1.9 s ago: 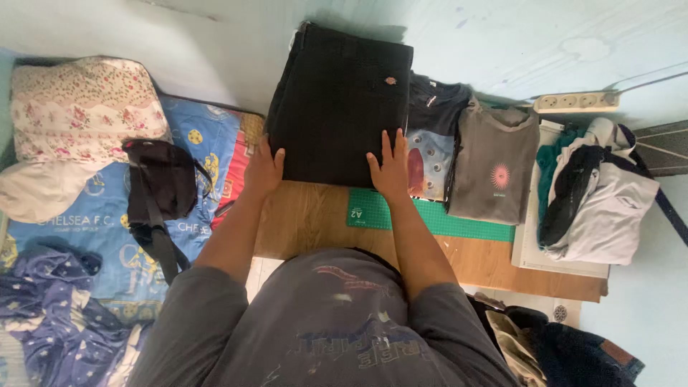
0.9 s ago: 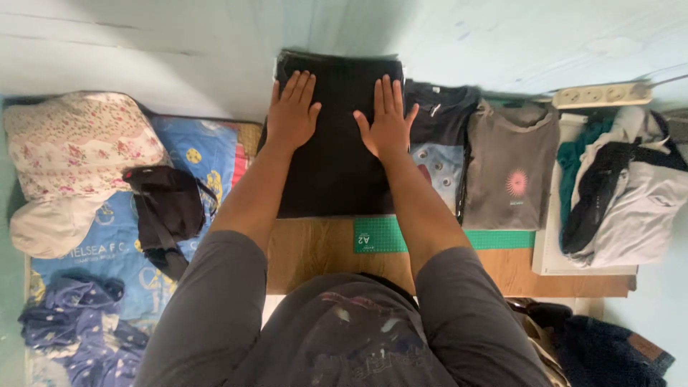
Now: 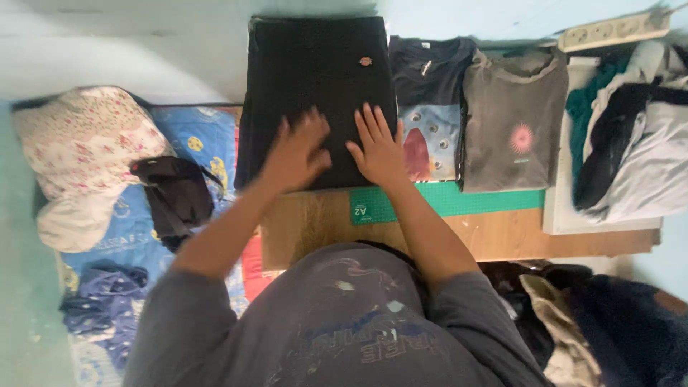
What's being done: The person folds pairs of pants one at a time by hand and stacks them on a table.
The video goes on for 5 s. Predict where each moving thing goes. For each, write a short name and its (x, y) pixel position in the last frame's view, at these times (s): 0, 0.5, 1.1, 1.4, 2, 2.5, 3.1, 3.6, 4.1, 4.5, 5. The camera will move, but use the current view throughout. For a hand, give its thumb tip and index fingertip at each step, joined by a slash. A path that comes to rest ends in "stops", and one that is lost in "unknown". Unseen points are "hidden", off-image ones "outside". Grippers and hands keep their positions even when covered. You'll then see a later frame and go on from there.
navy blue pants: (634, 349) (634, 349) (634, 349) (634, 349) (634, 349) (634, 349) (631, 344) (614, 335) (612, 336) (622, 360) outside
left hand: (322, 160)/(319, 125) (275, 203)/(266, 177) (408, 238)/(409, 218) (492, 288)/(499, 273) (541, 351)/(548, 342) (562, 369)/(562, 359) (593, 378)/(585, 367) (602, 373)/(590, 349) (615, 334)/(597, 334) outside outside
right hand: (348, 144)/(360, 110) (412, 196)/(428, 169) (524, 256)/(570, 246) (560, 305)/(609, 305) (591, 375)/(632, 382) outside outside outside outside outside outside

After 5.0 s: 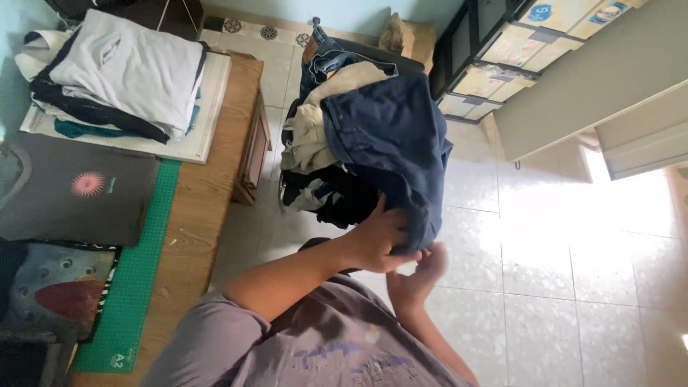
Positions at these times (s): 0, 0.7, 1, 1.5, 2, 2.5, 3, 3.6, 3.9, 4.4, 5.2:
navy blue pants: (396, 145) (430, 190) (441, 270) (430, 273) (464, 284) (387, 234) (351, 225) (323, 220) (328, 215) (327, 212) (279, 280)
left hand: (416, 264)/(418, 248) (379, 216)/(368, 182) (355, 195)/(325, 166) (286, 185)/(265, 148) (322, 272)/(328, 264) (271, 216)/(266, 206) (195, 238)/(192, 226) (146, 272)/(130, 263) (133, 311)/(127, 292) (50, 305)/(34, 305) (189, 212)/(185, 167)
right hand: (389, 254)/(427, 235) (488, 267)/(501, 268) (576, 381)/(588, 385) outside (556, 295)/(574, 284) (503, 229)/(503, 222) (482, 197)/(485, 195) (427, 155)/(432, 153) (427, 136)/(433, 134) (476, 129)/(481, 129) (230, 171)/(217, 155)

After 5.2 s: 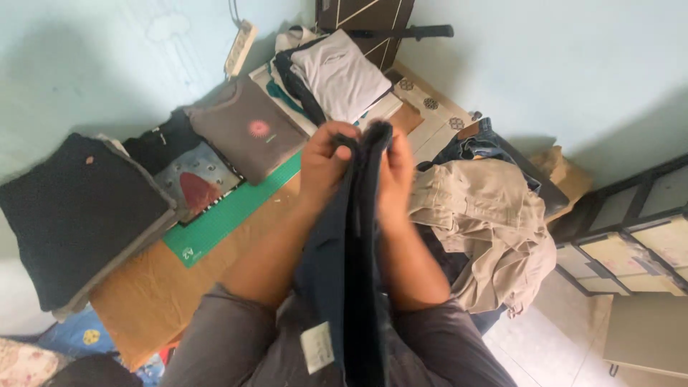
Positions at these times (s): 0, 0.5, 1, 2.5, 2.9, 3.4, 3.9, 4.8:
navy blue pants: (346, 263) (344, 262) (323, 283) (335, 251) (367, 233) (391, 235) (397, 235) (410, 232)
left hand: (345, 151)/(351, 130) (334, 152)/(354, 138) (310, 174)/(351, 169) (374, 214)/(352, 173) (371, 221)/(360, 193) (371, 256)/(363, 229) (370, 245)/(361, 239) (358, 263)/(349, 227)
right hand: (378, 143)/(375, 131) (368, 159)/(369, 154) (334, 167)/(360, 150) (357, 204)/(359, 187) (399, 207)/(382, 187) (414, 219)/(402, 199) (449, 235)/(434, 211) (463, 203)/(466, 201)

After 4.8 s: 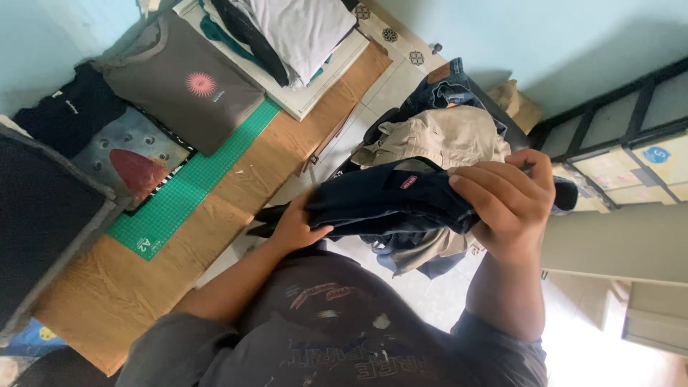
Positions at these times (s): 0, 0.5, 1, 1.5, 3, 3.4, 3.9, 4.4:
navy blue pants: (387, 202) (389, 190) (400, 158) (332, 164) (182, 226) (186, 223) (183, 232) (183, 232)
left hand: (329, 226)/(316, 190) (302, 218)/(298, 213) (287, 235)/(283, 235) (181, 300)/(176, 294) (87, 280)/(80, 270) (96, 263)/(85, 256) (204, 235)/(181, 221) (222, 230)/(199, 216)
right hand: (454, 181)/(458, 179) (465, 154)/(461, 154) (512, 101)/(516, 90) (420, 47)/(429, 26) (257, 118)/(266, 107) (259, 103)/(269, 92) (244, 197)/(233, 176) (247, 212)/(237, 194)

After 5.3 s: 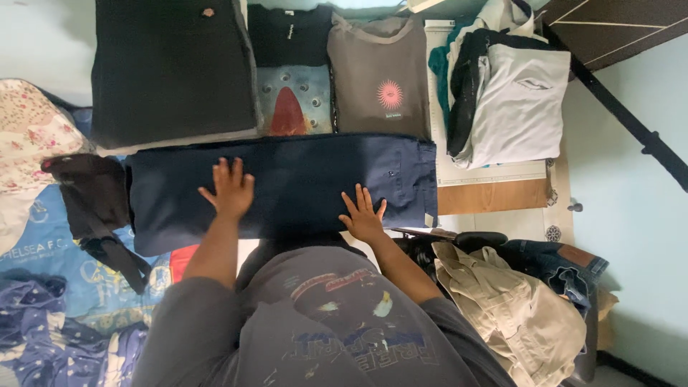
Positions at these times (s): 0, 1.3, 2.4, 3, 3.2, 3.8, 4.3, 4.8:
left hand: (250, 176)/(237, 158) (226, 177)/(195, 157) (182, 157)/(174, 149) (286, 204)/(277, 180) (285, 206)/(276, 181) (281, 202)/(252, 169) (289, 206)/(271, 179) (305, 221)/(291, 180)
right hand: (340, 216)/(345, 195) (335, 226)/(339, 187) (354, 133)/(360, 129) (305, 202)/(305, 180) (333, 200)/(340, 177) (389, 206)/(412, 185) (389, 204)/(412, 183) (375, 190)/(398, 168)

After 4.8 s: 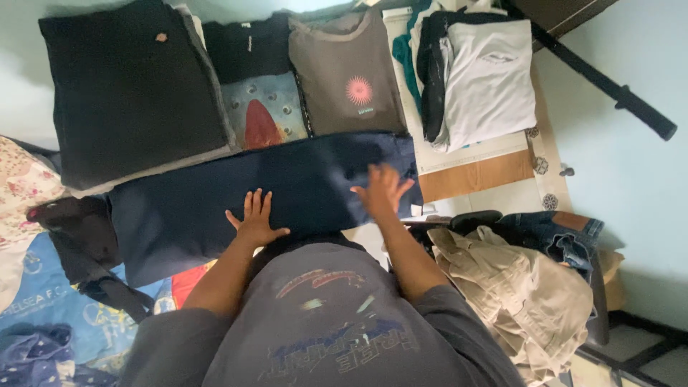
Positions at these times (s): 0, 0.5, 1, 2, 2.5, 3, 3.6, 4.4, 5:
left hand: (288, 233)/(268, 194) (288, 233)/(269, 192) (287, 232)/(267, 193) (309, 244)/(299, 207) (312, 240)/(293, 210) (282, 282)/(278, 287) (250, 256)/(252, 259) (219, 211)/(204, 196) (239, 200)/(226, 177)
right hand: (353, 191)/(373, 165) (346, 161)/(377, 132) (332, 194)/(340, 167) (381, 220)/(375, 183) (379, 215)/(375, 177) (377, 212)/(371, 178) (379, 208)/(374, 174) (326, 222)/(320, 193) (320, 228)/(327, 185)

